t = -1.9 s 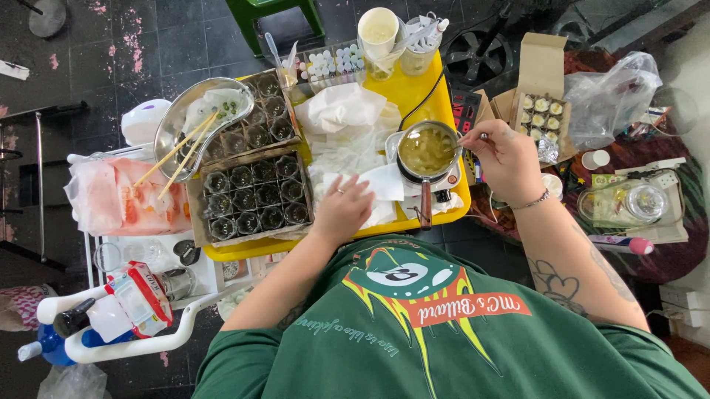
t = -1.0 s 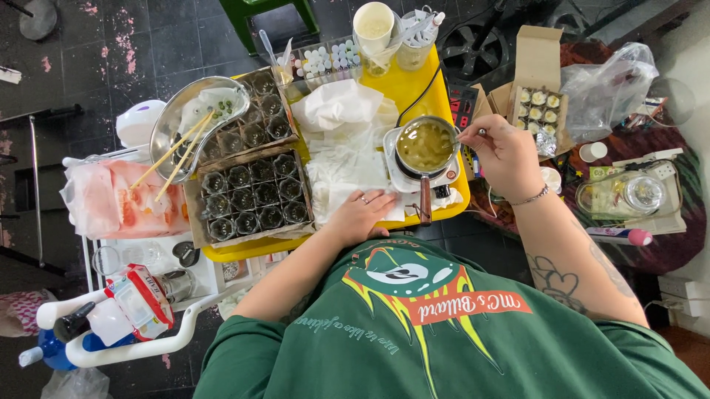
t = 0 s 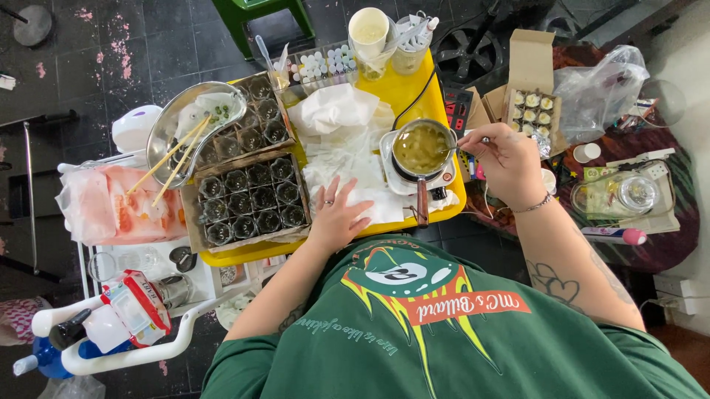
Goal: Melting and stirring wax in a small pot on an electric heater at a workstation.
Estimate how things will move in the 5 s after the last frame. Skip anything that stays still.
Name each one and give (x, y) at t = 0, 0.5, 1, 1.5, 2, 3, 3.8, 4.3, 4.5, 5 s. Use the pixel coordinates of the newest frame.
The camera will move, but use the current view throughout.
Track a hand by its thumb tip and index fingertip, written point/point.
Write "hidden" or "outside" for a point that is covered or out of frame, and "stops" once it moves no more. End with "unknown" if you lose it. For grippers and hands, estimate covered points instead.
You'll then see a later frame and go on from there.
thin metal stirring spoon: (450, 147) (441, 151) (451, 123) (427, 149) (455, 136) (437, 155) (451, 154) (446, 134) (454, 147) (423, 153)
left hand: (368, 218)/(370, 204) (380, 205)/(374, 203) (425, 204)/(427, 207) (435, 200)/(438, 202) (428, 197)/(435, 195) (424, 197)/(432, 195) (424, 198)/(432, 197) (416, 198)/(424, 198) (412, 198)/(420, 199) (406, 197)/(413, 197)
right hand: (471, 144)/(474, 140) (466, 144)/(463, 143) (460, 117)/(458, 112) (436, 146)/(431, 143) (462, 130)/(458, 125) (452, 156)/(445, 154) (468, 157)/(462, 154) (463, 136)/(453, 128) (470, 147)/(462, 139) (448, 156)/(434, 147)

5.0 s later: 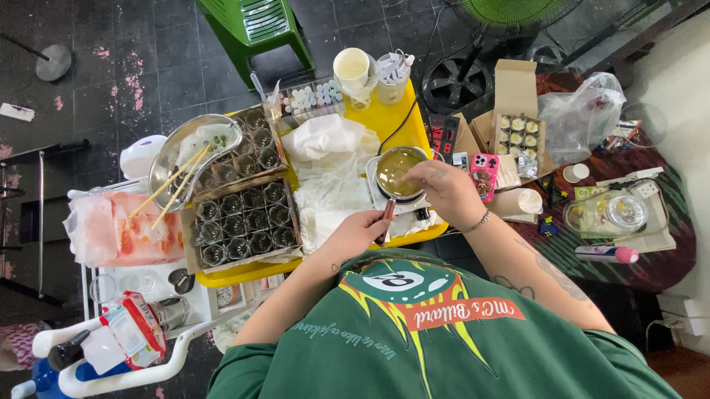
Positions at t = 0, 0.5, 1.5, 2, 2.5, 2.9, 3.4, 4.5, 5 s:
thin metal stirring spoon: (399, 182) (405, 187) (404, 178) (409, 189) (419, 176) (414, 186) (426, 177) (412, 189) (421, 187)
left hand: (388, 223)/(396, 222) (386, 220)/(393, 221) (381, 221)/(389, 220) (373, 213)/(382, 214) (375, 213)/(383, 215) (375, 213)/(380, 219) (374, 213)/(384, 213) (375, 214)/(381, 216) (375, 214)/(380, 220)
right hand: (423, 184)/(409, 176) (418, 195)/(412, 188) (419, 179)/(412, 174) (423, 197)/(415, 189) (432, 180)/(427, 173) (428, 186)/(423, 181) (438, 180)/(435, 174) (423, 196)/(419, 189) (433, 191)/(429, 185)

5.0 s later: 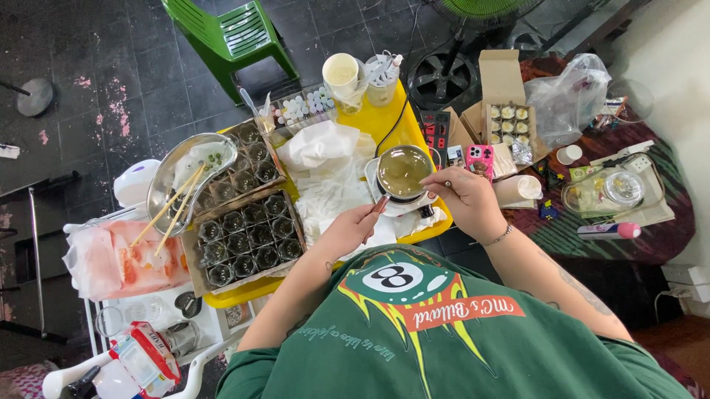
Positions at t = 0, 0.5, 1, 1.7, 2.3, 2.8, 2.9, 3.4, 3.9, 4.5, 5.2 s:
thin metal stirring spoon: (419, 185) (419, 182) (413, 184) (413, 187) (417, 196) (427, 181) (427, 184) (423, 187) (408, 189) (437, 156) (435, 168)
left hand: (375, 216)/(381, 222) (377, 217)/(384, 218) (377, 217)/(382, 218) (377, 218)/(382, 220) (378, 220)/(384, 218) (379, 221)/(385, 218) (380, 220)/(386, 218) (382, 221)/(386, 221) (381, 211)/(383, 216) (385, 211)/(389, 212) (389, 221)/(392, 215)
right hand: (431, 188)/(427, 183) (433, 186)/(427, 178) (427, 185)/(421, 180) (428, 188)/(420, 184) (431, 204)/(424, 198) (443, 186)/(439, 179) (443, 188)/(440, 182) (440, 190)/(432, 184) (422, 197)/(414, 192) (452, 157)/(445, 151) (451, 167)/(440, 163)

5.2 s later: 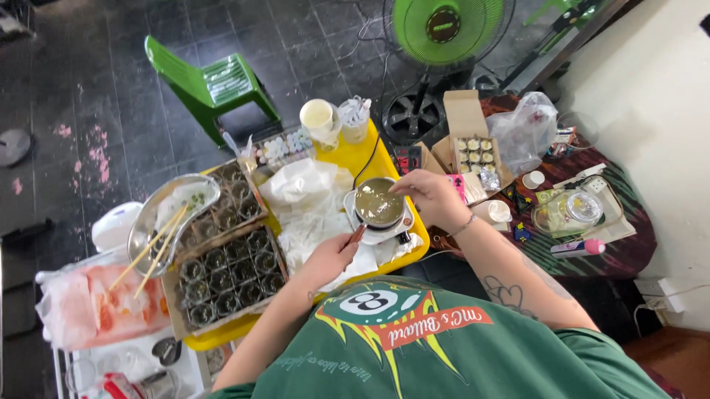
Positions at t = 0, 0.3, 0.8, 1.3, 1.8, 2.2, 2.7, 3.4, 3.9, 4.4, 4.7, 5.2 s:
small steel pot with brown handle: (379, 203) (381, 200) (380, 200) (382, 198) (380, 200) (379, 199) (371, 202) (364, 204) (361, 205) (360, 208) (363, 207) (368, 206)
thin metal stirring spoon: (390, 194) (396, 201) (394, 188) (402, 191) (416, 188) (401, 186) (361, 177) (378, 198) (362, 215) (380, 199) (382, 216) (391, 198)
left hand: (356, 246)/(360, 241) (358, 242)/(360, 244) (359, 242)/(361, 242) (362, 240)/(365, 243) (361, 244)/(361, 245) (361, 244)/(360, 249) (350, 246)/(349, 250) (343, 249)/(345, 250) (343, 249)/(344, 247) (339, 251)/(342, 248) (342, 249)/(346, 246) (347, 249)/(352, 247)
right hand: (405, 192)/(395, 189) (413, 200)/(403, 198) (407, 191)/(399, 187) (411, 195)/(408, 189) (424, 191)/(422, 184) (410, 185)/(407, 182) (364, 173)/(362, 169) (390, 198)/(384, 195) (373, 218)/(365, 215) (395, 199)/(388, 196) (396, 216)/(391, 215) (407, 200)/(402, 196)

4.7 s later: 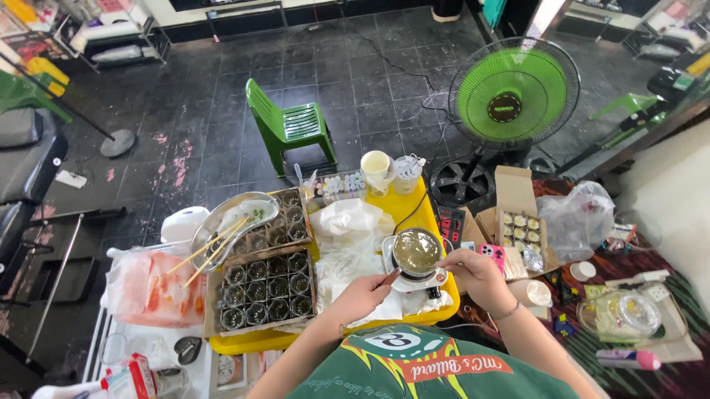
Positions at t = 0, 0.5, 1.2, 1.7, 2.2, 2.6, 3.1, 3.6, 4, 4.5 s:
thin metal stirring spoon: (435, 265) (447, 250) (452, 253) (448, 254) (434, 264) (447, 265) (441, 267) (454, 256) (434, 253) (427, 266)
right hand: (448, 268)/(444, 265) (462, 255)/(458, 250) (467, 257)/(462, 251) (462, 264)/(455, 255) (442, 273)/(437, 266) (459, 270)/(454, 264) (450, 271)/(447, 267) (467, 260)/(463, 255) (444, 256)/(440, 251) (438, 273)/(431, 267)

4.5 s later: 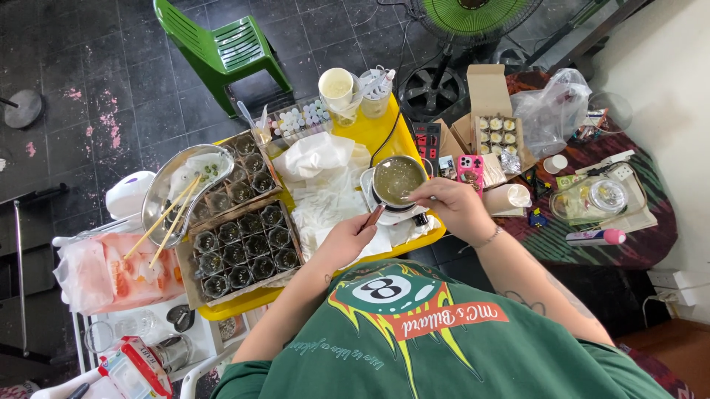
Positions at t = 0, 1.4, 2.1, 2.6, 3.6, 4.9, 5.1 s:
thin metal stirring spoon: (408, 197) (427, 150) (409, 176) (402, 194) (428, 192) (425, 186) (428, 168)
right hand: (421, 203)/(413, 198) (436, 146)/(433, 144) (422, 174)/(415, 171) (418, 195)/(406, 193) (441, 192)/(435, 189) (438, 188)/(430, 186) (444, 169)/(435, 165)

